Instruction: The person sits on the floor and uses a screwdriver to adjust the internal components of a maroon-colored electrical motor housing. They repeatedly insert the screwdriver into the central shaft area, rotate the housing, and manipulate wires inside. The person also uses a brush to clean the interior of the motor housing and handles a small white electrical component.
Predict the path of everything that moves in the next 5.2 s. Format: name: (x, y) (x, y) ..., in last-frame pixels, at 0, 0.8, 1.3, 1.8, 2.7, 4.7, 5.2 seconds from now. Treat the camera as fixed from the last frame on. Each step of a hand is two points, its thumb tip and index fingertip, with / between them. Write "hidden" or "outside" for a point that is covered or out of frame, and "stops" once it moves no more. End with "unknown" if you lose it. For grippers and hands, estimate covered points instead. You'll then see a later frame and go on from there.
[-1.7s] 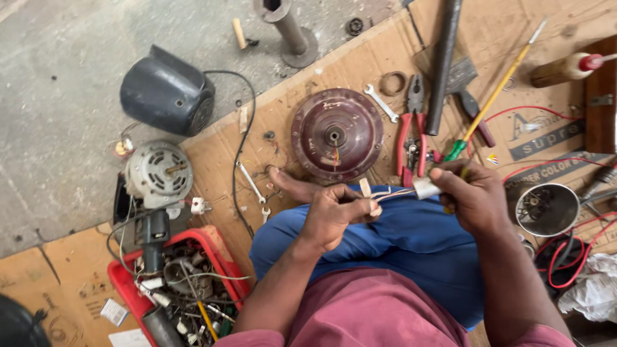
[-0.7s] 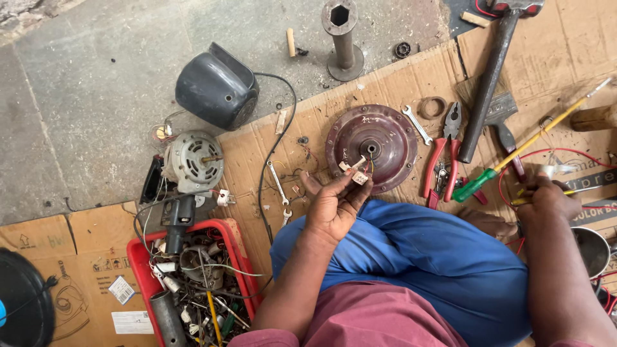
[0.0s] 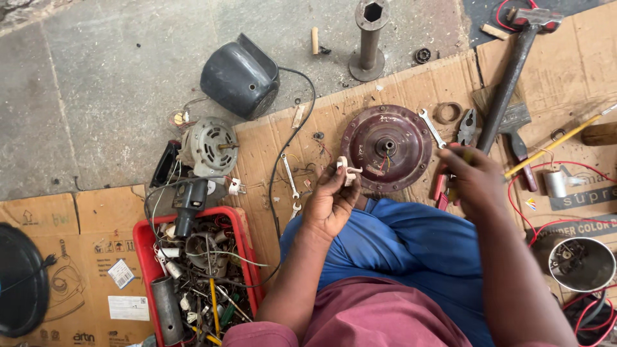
small white plastic terminal connector: (346, 172) (333, 186) (344, 181) (396, 175) (398, 158) (399, 167) (404, 169)
small yellow-handled screwdriver: (461, 172) (403, 146) (401, 142) (430, 183) (429, 180) hidden (429, 161)
left hand: (339, 171)/(341, 164) (324, 185)/(331, 184) (341, 184)/(343, 173) (393, 180)/(391, 167) (391, 143)/(390, 130) (394, 178)/(390, 175) (402, 181)/(395, 178)
right hand: (443, 154)/(443, 152) (376, 151)/(387, 151) (380, 142)/(393, 151) (404, 179)/(401, 175) (414, 164)/(409, 157) unknown

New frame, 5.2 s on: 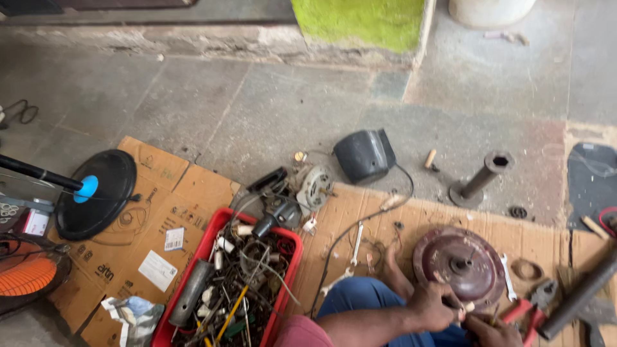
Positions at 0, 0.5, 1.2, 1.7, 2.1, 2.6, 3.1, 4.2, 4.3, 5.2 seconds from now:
small white plastic terminal connector: (466, 309) (476, 310) (481, 309) (485, 304) (483, 299) (479, 301) (426, 265) (382, 228) (383, 227) (388, 224)
small yellow-handled screwdriver: (493, 321) (497, 334) (498, 346) (502, 342) (496, 340) (497, 343) (518, 342) outside outside outside
left hand: (461, 317)/(455, 310) (467, 316)/(461, 309) (477, 317)/(474, 309) (478, 316)/(478, 309) (474, 311)/(475, 302) (472, 311)/(473, 303) (421, 259)/(425, 250) (386, 235)/(385, 219) (386, 235)/(385, 218) (393, 241)/(391, 219)
right hand: (466, 311)/(464, 315) (477, 313)/(470, 316) (481, 319)/(476, 320) (479, 316)/(479, 316) (487, 310)/(480, 313) (479, 313)/(474, 316) (508, 312)/(508, 310) outside outside outside

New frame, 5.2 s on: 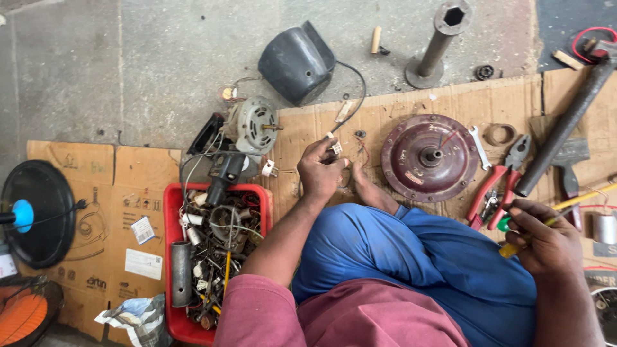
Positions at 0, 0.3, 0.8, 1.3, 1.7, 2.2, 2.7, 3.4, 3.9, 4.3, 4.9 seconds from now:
small white plastic terminal connector: (335, 147) (377, 148) (384, 147) (393, 148) (393, 147) (392, 145) (387, 145) (387, 143) (388, 132) (388, 128) (396, 128)
small yellow-handled screwdriver: (529, 236) (527, 236) (527, 233) (526, 231) (526, 230) (559, 235) (543, 227) (549, 219) (551, 205) (555, 196) (554, 193)
left hand: (345, 162)/(335, 139) (379, 160)/(368, 135) (452, 166)/(459, 147) (454, 162)/(457, 146) (435, 140)/(436, 133) (392, 154)/(390, 146) (399, 156)/(397, 148) (403, 158)/(399, 149) (405, 145)/(401, 138) (406, 135)/(404, 130) (422, 129)/(417, 123)
right hand: (517, 213)/(516, 204) (514, 211)/(513, 203) (511, 211)/(509, 202) (511, 207)/(508, 200) (513, 204)/(512, 196) (569, 202)/(571, 194) (550, 194)/(540, 192) (537, 192)/(540, 188) (558, 178)/(557, 173) (548, 165)/(552, 174) (545, 164)/(556, 175)

